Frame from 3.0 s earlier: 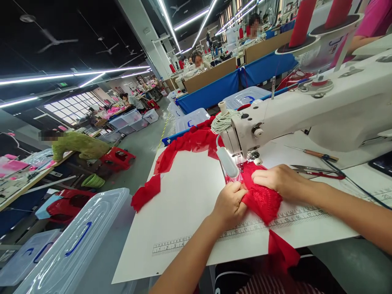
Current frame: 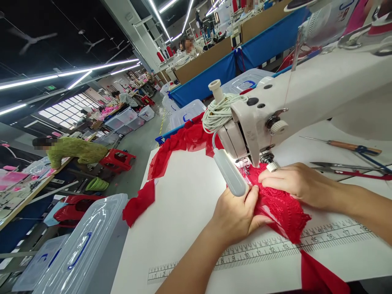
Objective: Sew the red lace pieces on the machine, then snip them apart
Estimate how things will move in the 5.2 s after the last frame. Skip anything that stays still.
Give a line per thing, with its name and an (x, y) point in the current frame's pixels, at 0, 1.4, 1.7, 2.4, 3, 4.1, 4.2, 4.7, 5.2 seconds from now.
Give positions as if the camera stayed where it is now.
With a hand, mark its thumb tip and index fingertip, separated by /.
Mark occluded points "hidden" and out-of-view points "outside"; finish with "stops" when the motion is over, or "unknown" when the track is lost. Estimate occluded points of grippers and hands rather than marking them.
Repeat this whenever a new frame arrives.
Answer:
red lace fabric piece: (285, 214) (278, 206) (282, 209) (277, 210) (273, 205) (280, 206) (279, 205) (277, 209) (279, 216)
left hand: (280, 226)/(257, 186) (268, 212)/(251, 179) (275, 220)/(259, 199) (258, 202)/(263, 198) (247, 188)/(251, 196) (256, 186)/(246, 192) (249, 186)/(245, 195) (244, 190)/(252, 196) (265, 209)/(257, 191)

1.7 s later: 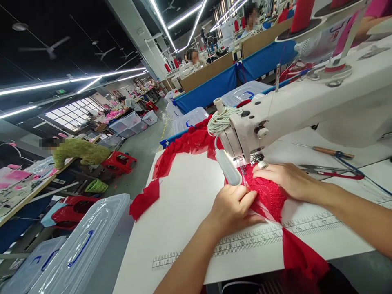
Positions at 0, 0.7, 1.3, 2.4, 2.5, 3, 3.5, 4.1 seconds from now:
red lace fabric piece: (273, 203) (268, 204) (265, 199) (270, 200) (270, 199) (268, 203) (270, 209) (268, 207)
left hand: (266, 212)/(254, 195) (252, 196)/(257, 195) (243, 185)/(247, 192) (251, 184)/(242, 189) (245, 184)/(241, 191) (241, 187)/(248, 192) (258, 202)/(252, 188) (265, 213)/(252, 187)
right hand: (262, 177)/(258, 184) (281, 189)/(254, 181) (272, 184)/(266, 185) (268, 163)/(263, 166) (268, 162)/(261, 166) (273, 182)/(255, 181) (271, 181)/(264, 191) (260, 184)/(261, 190)

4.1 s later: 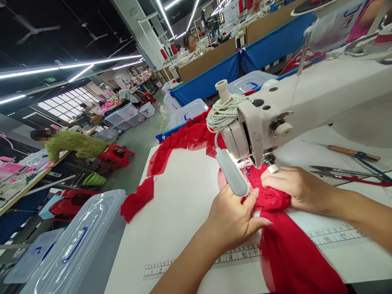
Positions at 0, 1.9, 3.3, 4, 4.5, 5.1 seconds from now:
left hand: (275, 226)/(257, 190) (270, 216)/(254, 187) (251, 191)/(255, 197) (249, 186)/(253, 195) (258, 193)/(257, 198) (251, 193)/(255, 203)

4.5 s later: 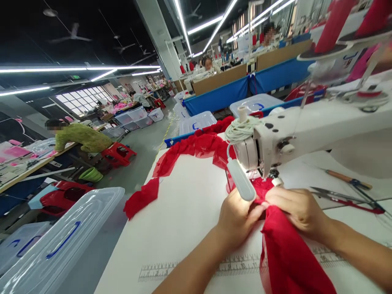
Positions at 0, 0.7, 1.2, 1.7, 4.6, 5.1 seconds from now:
red lace fabric piece: (279, 227) (277, 228) (277, 232) (274, 231) (282, 236) (281, 238)
left hand: (261, 202)/(259, 207) (255, 201)/(258, 212) (255, 199)/(257, 209) (254, 202)/(252, 209) (278, 229)/(256, 199) (280, 239)/(257, 198)

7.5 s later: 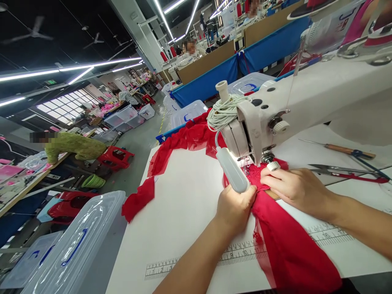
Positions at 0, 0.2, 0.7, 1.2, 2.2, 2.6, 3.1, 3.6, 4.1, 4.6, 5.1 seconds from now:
red lace fabric piece: (277, 220) (279, 220) (280, 219) (279, 222) (280, 221) (281, 221) (279, 220) (280, 223) (285, 232) (287, 240) (281, 231)
left hand: (251, 190)/(256, 191) (258, 199)/(258, 193) (289, 236)/(260, 191) (280, 221)/(254, 185) (284, 220)/(254, 179) (281, 217)/(253, 180) (271, 208)/(254, 185) (267, 206)/(252, 183) (245, 188)/(244, 192) (258, 202)/(261, 197) (249, 203)/(245, 198)
right hand: (269, 181)/(270, 189) (271, 182)/(274, 190) (273, 181)/(273, 189) (272, 177)/(270, 183) (269, 183)/(253, 185) unknown

